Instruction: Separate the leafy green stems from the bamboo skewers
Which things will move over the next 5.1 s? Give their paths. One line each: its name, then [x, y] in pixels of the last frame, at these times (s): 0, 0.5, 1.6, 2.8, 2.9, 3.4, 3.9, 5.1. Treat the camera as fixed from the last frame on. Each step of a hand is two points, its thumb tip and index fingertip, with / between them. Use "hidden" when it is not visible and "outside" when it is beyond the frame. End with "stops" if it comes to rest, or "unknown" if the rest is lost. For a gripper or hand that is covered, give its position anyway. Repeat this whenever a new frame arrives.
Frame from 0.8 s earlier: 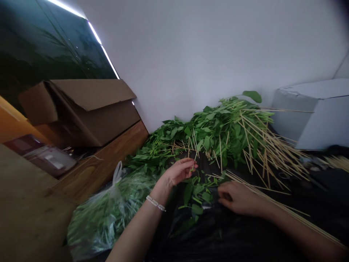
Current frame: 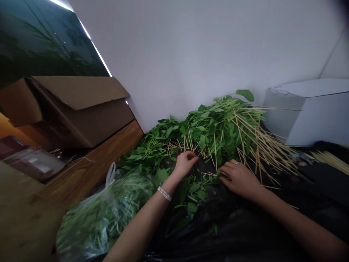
narrow green leaf: hidden [215, 178] [212, 175] [211, 151] [206, 145] hidden hidden hidden
left hand: [199, 159]/[198, 159] [211, 188]/[206, 185] [203, 173]/[203, 174] [205, 159]/[203, 159] [200, 156]/[199, 155] [173, 161]/[174, 163] [189, 182]/[188, 183] [198, 183]/[202, 176]
right hand: [221, 176]/[222, 176] [223, 172]/[223, 175] [222, 169]/[219, 170] [222, 167]/[219, 168] [221, 169]/[218, 169] [219, 175]/[216, 176] [219, 175]/[216, 176] [216, 210]/[223, 213]

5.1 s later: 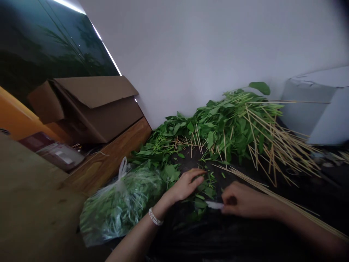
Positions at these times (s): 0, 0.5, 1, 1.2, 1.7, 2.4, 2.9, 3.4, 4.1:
small knife: [216, 206] [218, 208] [218, 207] [216, 206] [228, 206] stops
handful of leaf trimmings: [201, 195] [193, 199] [172, 185] [166, 175] [181, 194] [192, 200] [179, 197] stops
green leaf with short stalk: hidden hidden hidden hidden hidden [203, 201] [210, 183] [213, 171] [213, 171]
left hand: [204, 179]/[209, 173] [200, 190]/[203, 187] [174, 175]/[174, 171] [162, 162]/[162, 159] [182, 191]/[185, 183] [206, 193]/[204, 196] [200, 170]/[198, 171] [176, 160]/[177, 158] [171, 164]/[171, 160]
right hand: [223, 208]/[230, 211] [230, 215]/[232, 217] [229, 215]/[231, 215] [221, 215]/[230, 214] [242, 211]/[240, 211] stops

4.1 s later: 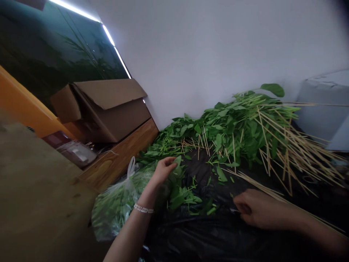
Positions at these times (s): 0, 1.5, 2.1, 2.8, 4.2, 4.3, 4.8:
handful of leaf trimmings: [184, 198] [193, 195] [146, 238] hidden hidden hidden hidden
black plastic bag: [224, 237] [224, 237] [224, 237] [224, 237] [224, 237] [224, 231] [225, 220]
left hand: [179, 165]/[178, 161] [193, 199]/[195, 189] [138, 255]/[152, 235] [212, 216]/[213, 214] [186, 165]/[183, 164] [184, 167]/[182, 165] [184, 177]/[186, 174]
right hand: [250, 217]/[250, 216] [248, 217]/[249, 215] [253, 217]/[252, 216] [252, 217]/[250, 216] [252, 217]/[251, 216] [253, 213]/[253, 212] [254, 187]/[255, 189]

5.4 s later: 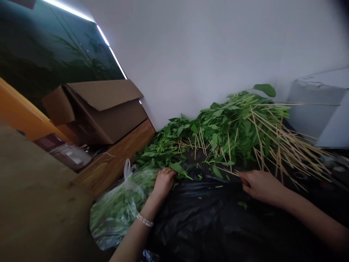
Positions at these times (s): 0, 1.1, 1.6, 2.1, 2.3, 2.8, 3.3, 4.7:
black plastic bag: [219, 217] [218, 210] [201, 195] stops
small bunch of bamboo skewers: hidden [182, 145] [182, 145] [182, 145] [182, 145] [177, 146] [178, 146] [179, 133]
left hand: [172, 177]/[177, 175] [190, 156]/[191, 156] [193, 159]/[195, 160] stops

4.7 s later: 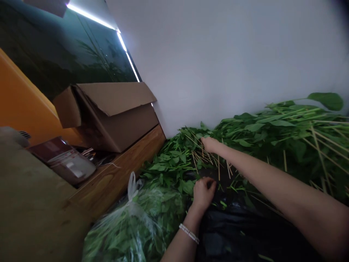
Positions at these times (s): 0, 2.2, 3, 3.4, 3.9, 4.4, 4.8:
small bunch of bamboo skewers: [197, 144] [202, 156] [202, 156] [202, 156] [202, 156] [202, 156] hidden
large bunch of leafy stems: [172, 160] [151, 197] [150, 194] stops
leafy green sprig: hidden hidden [166, 161] [158, 147] [165, 163] [163, 151] [162, 140]
right hand: [200, 146]/[202, 142] [146, 208]/[148, 180] [174, 164]/[174, 159] [167, 141]/[167, 140] [176, 168]/[176, 163] unknown

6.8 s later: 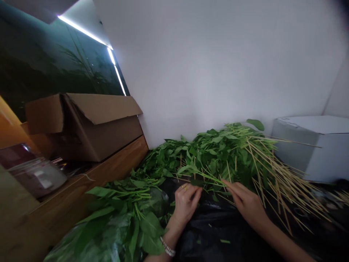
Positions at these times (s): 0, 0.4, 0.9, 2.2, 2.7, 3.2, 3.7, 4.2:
leafy green sprig: [202, 173] [198, 177] [203, 180] [199, 184] [200, 187] [200, 187] [203, 180] [199, 188]
left hand: [199, 190]/[201, 192] [205, 191]/[205, 191] [213, 200]/[215, 197] [199, 189]/[202, 184] [201, 191]/[203, 188] [193, 188]/[195, 189] [188, 183]/[187, 182] [206, 197]/[209, 192]
right hand: [230, 191]/[221, 181] [231, 195]/[220, 184] [224, 195]/[220, 190] [220, 193]/[220, 208] [219, 196]/[221, 211] [218, 197]/[219, 210] [223, 193]/[222, 202] [218, 199]/[218, 209]

